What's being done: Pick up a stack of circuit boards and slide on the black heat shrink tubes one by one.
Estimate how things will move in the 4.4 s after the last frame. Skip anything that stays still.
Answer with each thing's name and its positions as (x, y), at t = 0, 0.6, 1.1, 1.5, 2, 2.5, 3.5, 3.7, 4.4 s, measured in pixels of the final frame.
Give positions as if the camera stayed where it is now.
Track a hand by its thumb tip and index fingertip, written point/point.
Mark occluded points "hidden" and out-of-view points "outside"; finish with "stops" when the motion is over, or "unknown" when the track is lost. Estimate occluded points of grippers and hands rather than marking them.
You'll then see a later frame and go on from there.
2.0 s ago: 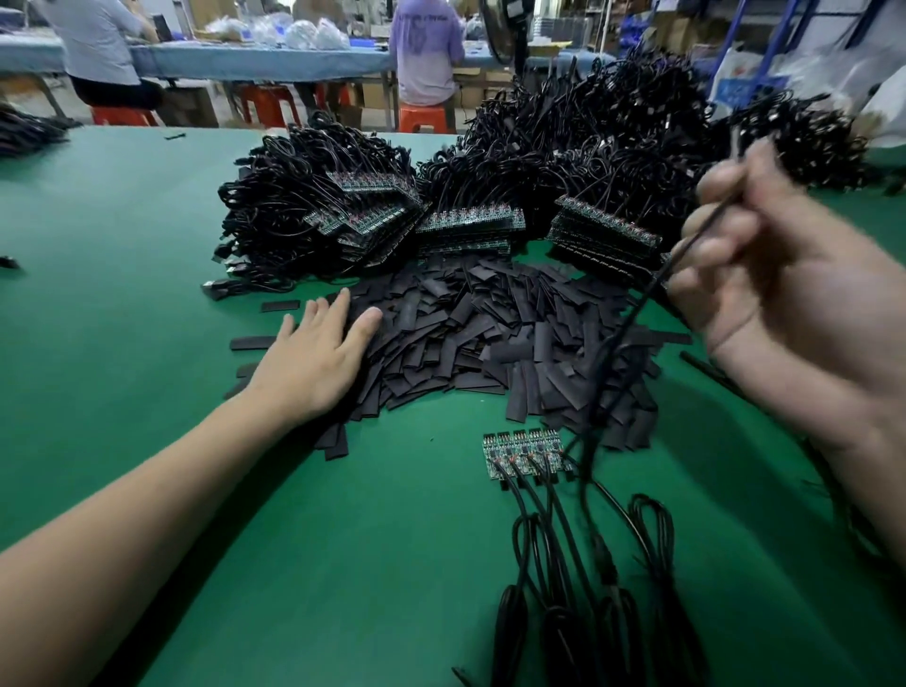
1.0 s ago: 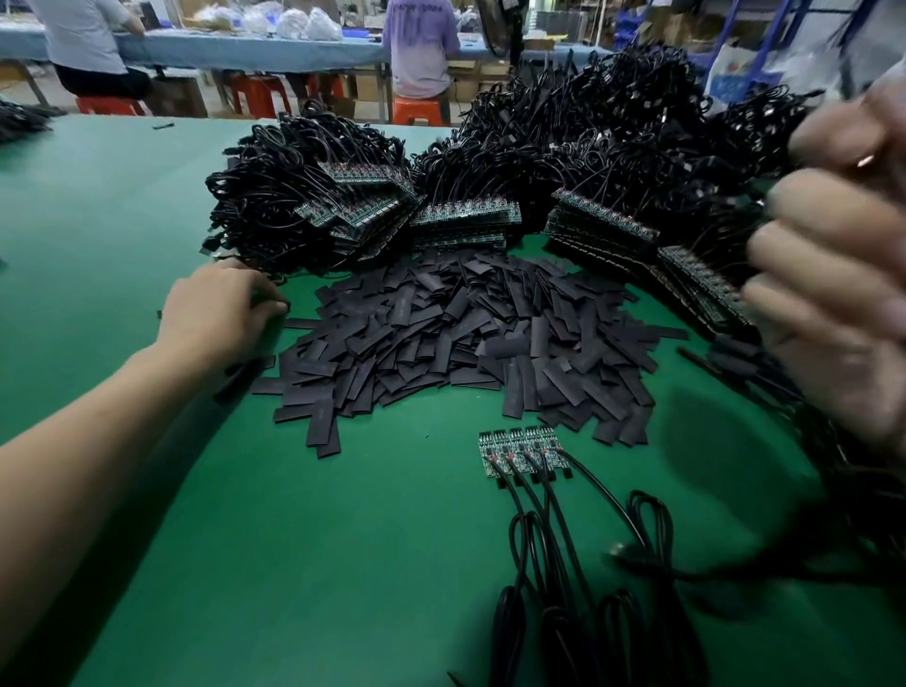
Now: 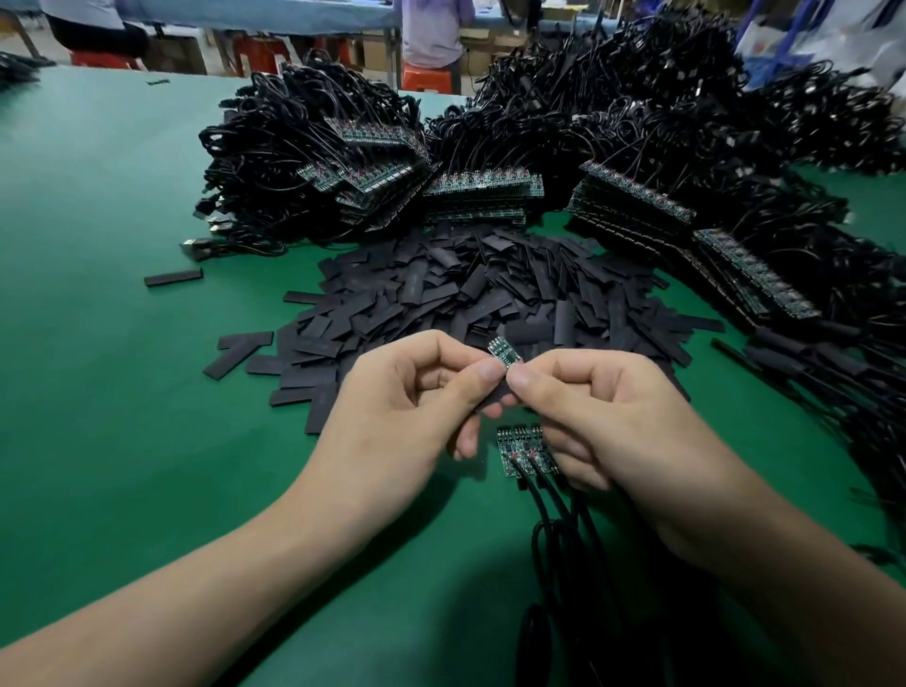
small circuit board with black cable: (504, 354) (542, 345) (522, 395) (522, 419) (517, 410) (509, 430) (496, 370) (494, 375) (663, 314)
black heat shrink tube: (488, 392) (463, 368) (469, 378) (476, 407) (478, 403) (488, 425) (492, 366) (490, 370) (659, 312)
left hand: (494, 368)/(496, 386) (491, 390)/(487, 348) (495, 398)/(496, 368) (501, 429)/(500, 393) (502, 420)/(507, 392) (515, 441)/(520, 413) (524, 397)/(496, 325) (515, 403)/(497, 326) (532, 446)/(513, 390)
right hand: (510, 372)/(494, 419) (558, 347)/(539, 399) (545, 384)/(536, 438) (537, 403)/(538, 456) (517, 416)/(528, 449) (519, 440)/(516, 462) (520, 419)/(519, 417) (512, 428)/(515, 421) (685, 333)/(693, 346)

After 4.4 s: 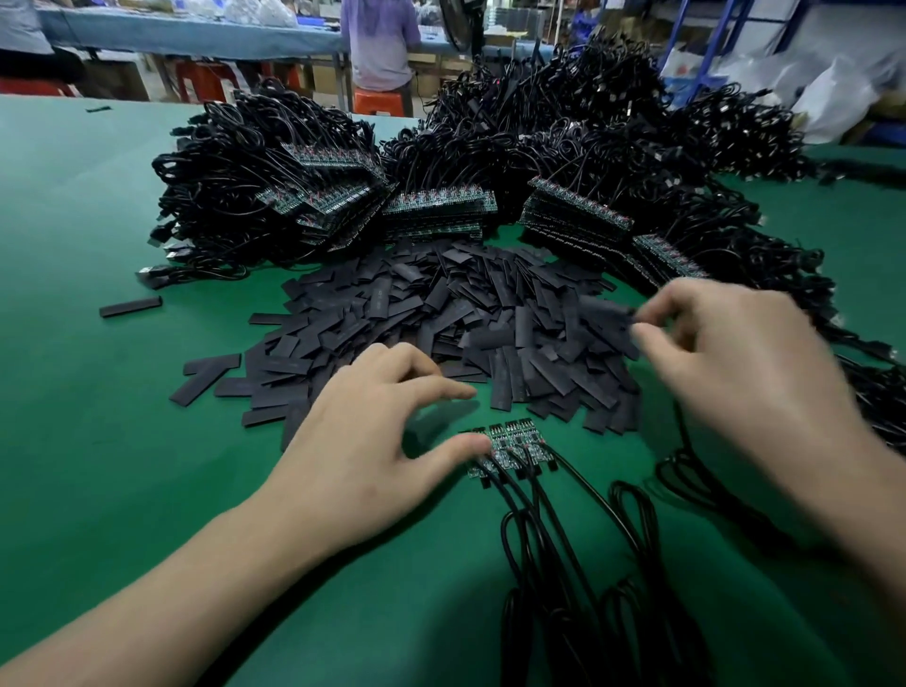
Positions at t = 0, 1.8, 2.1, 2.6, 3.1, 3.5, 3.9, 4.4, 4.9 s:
small circuit board with black cable: (477, 453) (468, 440) (479, 428) (458, 389) (449, 376) (458, 380) (464, 380) (467, 388) (460, 375)
small circuit board with black cable: (493, 449) (485, 440) (495, 430) (475, 390) (468, 377) (478, 381) (483, 381) (486, 389) (478, 376)
circuit board strip with three black cables: (524, 443) (518, 436) (522, 429) (513, 391) (506, 381) (510, 396) (506, 405) (505, 419) (505, 424)
left hand: (500, 439)/(480, 391) (496, 487)/(491, 411) (483, 434)/(500, 400) (461, 389)/(465, 384) (450, 378)/(471, 373) (460, 382)/(462, 379) (463, 386)/(475, 381) (465, 389)/(480, 386) (465, 375)/(472, 369)
right hand: (629, 327)/(636, 338) outside (640, 392)/(623, 370) (484, 373)/(477, 383) (479, 370)/(472, 387) (469, 378)/(470, 395) (470, 379)/(478, 397) (477, 390)/(485, 401) (471, 362)/(487, 403)

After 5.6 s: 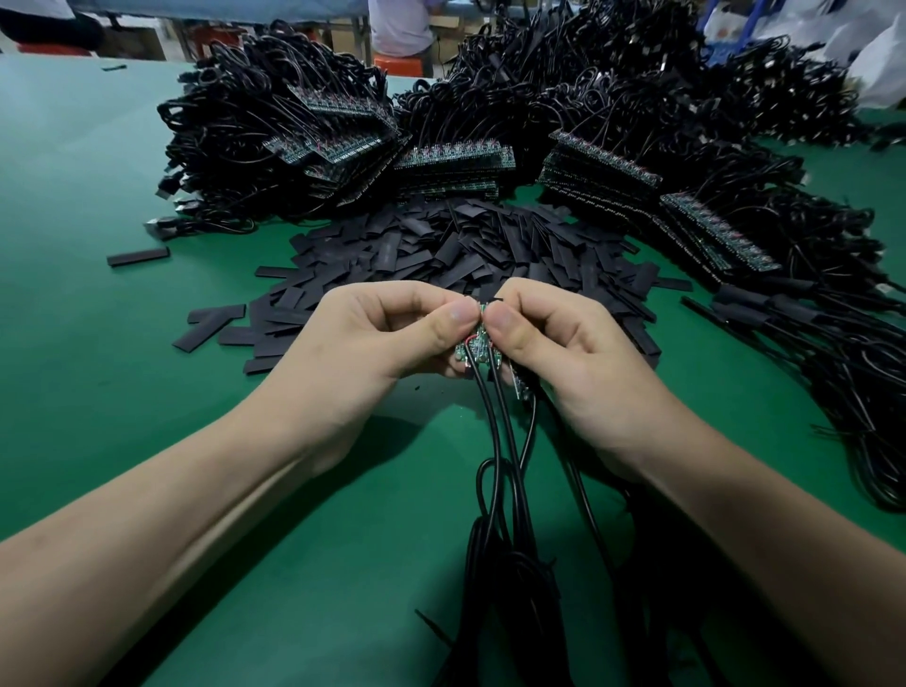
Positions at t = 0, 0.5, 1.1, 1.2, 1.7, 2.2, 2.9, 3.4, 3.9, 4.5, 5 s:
small circuit board with black cable: (471, 334) (454, 307) (551, 246) (566, 247) (502, 301) (494, 299) (544, 273) (531, 277) (525, 277) (516, 276) (482, 339)
black heat shrink tube: hidden hidden hidden hidden hidden hidden hidden hidden (430, 319) (456, 327) (436, 330)
small circuit board with black cable: (490, 337) (494, 362) (484, 392) stops
left hand: (474, 315)/(484, 332) (460, 286)/(463, 305) (411, 284)/(433, 276) (368, 311)/(405, 288) (399, 326)/(404, 319) (392, 320)/(392, 322) (388, 313)/(398, 300) (460, 344)/(461, 339) (449, 331)/(452, 301) (465, 337)/(465, 311) (445, 332)/(454, 314)
right hand: (484, 311)/(497, 359) (484, 334)/(516, 375) (506, 295)/(498, 320) (519, 292)/(510, 322) (495, 321)/(537, 372) (495, 330)/(487, 364) (546, 298)/(526, 339) (536, 300)/(530, 342) (526, 300)/(513, 345) (528, 297)/(510, 348) (495, 347)/(532, 391)

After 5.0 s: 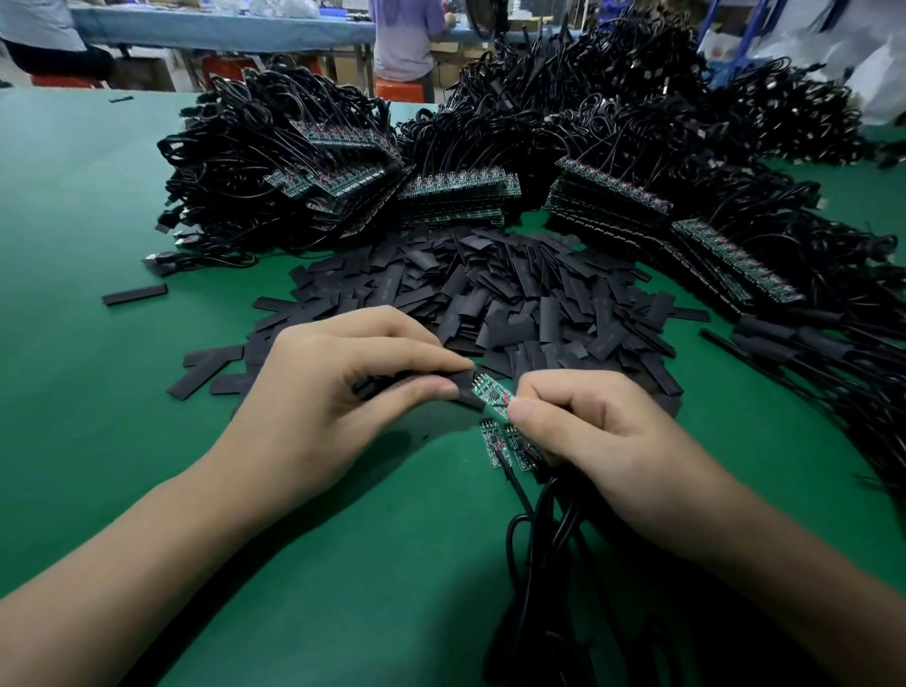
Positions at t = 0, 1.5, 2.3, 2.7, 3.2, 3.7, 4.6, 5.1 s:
small circuit board with black cable: (493, 392) (482, 420) (466, 383) (466, 397) (463, 389) (456, 338) (438, 326) outside
black heat shrink tube: (442, 380) (440, 413) (445, 382) (456, 395) (454, 387) (450, 332) (433, 321) outside
left hand: (452, 382)/(462, 362) (463, 435)/(471, 394) (470, 392)/(474, 365) (483, 406)/(490, 379) (481, 397)/(490, 367) (468, 362)/(435, 293) (445, 352)/(429, 286) (491, 439)/(508, 384)
right hand: (507, 404)/(548, 447) (497, 417)/(550, 465) (504, 401)/(514, 403) (499, 403)/(501, 401) (499, 399)/(499, 399) (502, 396)/(483, 374) (498, 392)/(473, 379) (860, 71)/(804, 76)

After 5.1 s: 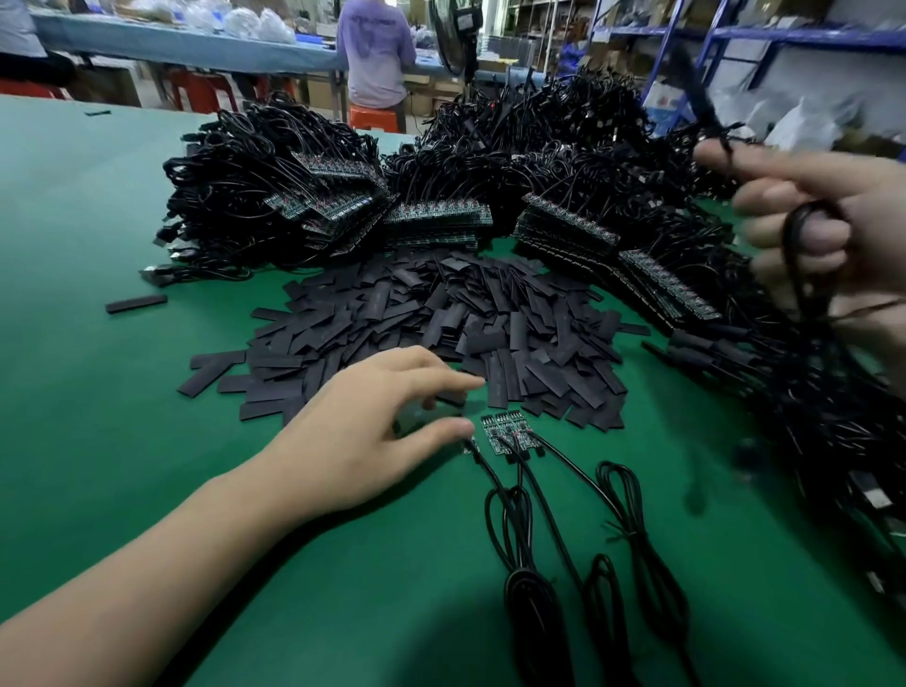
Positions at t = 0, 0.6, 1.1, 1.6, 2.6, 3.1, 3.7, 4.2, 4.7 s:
small circuit board with black cable: (467, 439) (455, 412) (515, 326) (620, 220) (499, 389) (484, 410) (472, 405) (479, 396) (476, 414)
black heat shrink tube: (449, 398) (449, 398) (449, 398) (446, 381) (448, 375) (451, 399) (442, 397) (442, 387) (452, 404)
left hand: (475, 421)/(487, 379) (477, 430)/(471, 413) (437, 375)/(456, 349) (440, 378)/(437, 377) (461, 392)/(458, 366) (464, 409)/(469, 385) (456, 409)/(460, 382) (456, 397)/(457, 370) (470, 418)/(470, 394)
right hand: (728, 157)/(695, 156) (548, 349)/(545, 368) (529, 325)/(518, 376) (642, 282)/(614, 331) (504, 383)/(493, 425) (486, 406)/(491, 448) (460, 399)/(466, 448) (490, 399)/(499, 444) (485, 414)/(495, 455)

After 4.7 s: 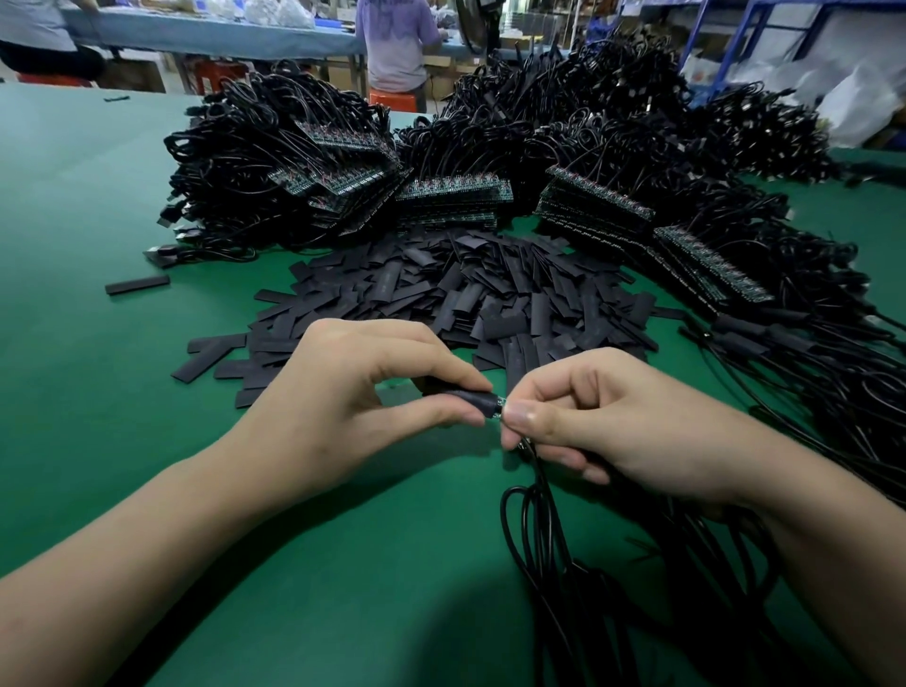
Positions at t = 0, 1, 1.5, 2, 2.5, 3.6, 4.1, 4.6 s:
small circuit board with black cable: (488, 407) (480, 389) (490, 360) (484, 369) (484, 374) (483, 352) (605, 316) (706, 286)
black heat shrink tube: (460, 395) (464, 378) (485, 343) (481, 357) (483, 369) (480, 346) (602, 312) (702, 283)
left hand: (480, 411)/(482, 384) (486, 399)/(483, 348) (500, 398)/(487, 295) (493, 407)/(490, 313) (487, 416)/(492, 330) (488, 385)/(474, 316) (466, 345)/(454, 285) (486, 416)/(519, 389)
right hand: (498, 407)/(509, 455) (505, 398)/(498, 433) (512, 385)/(493, 413) (496, 408)/(496, 413) (497, 408)/(497, 408) (516, 403)/(484, 414) unknown

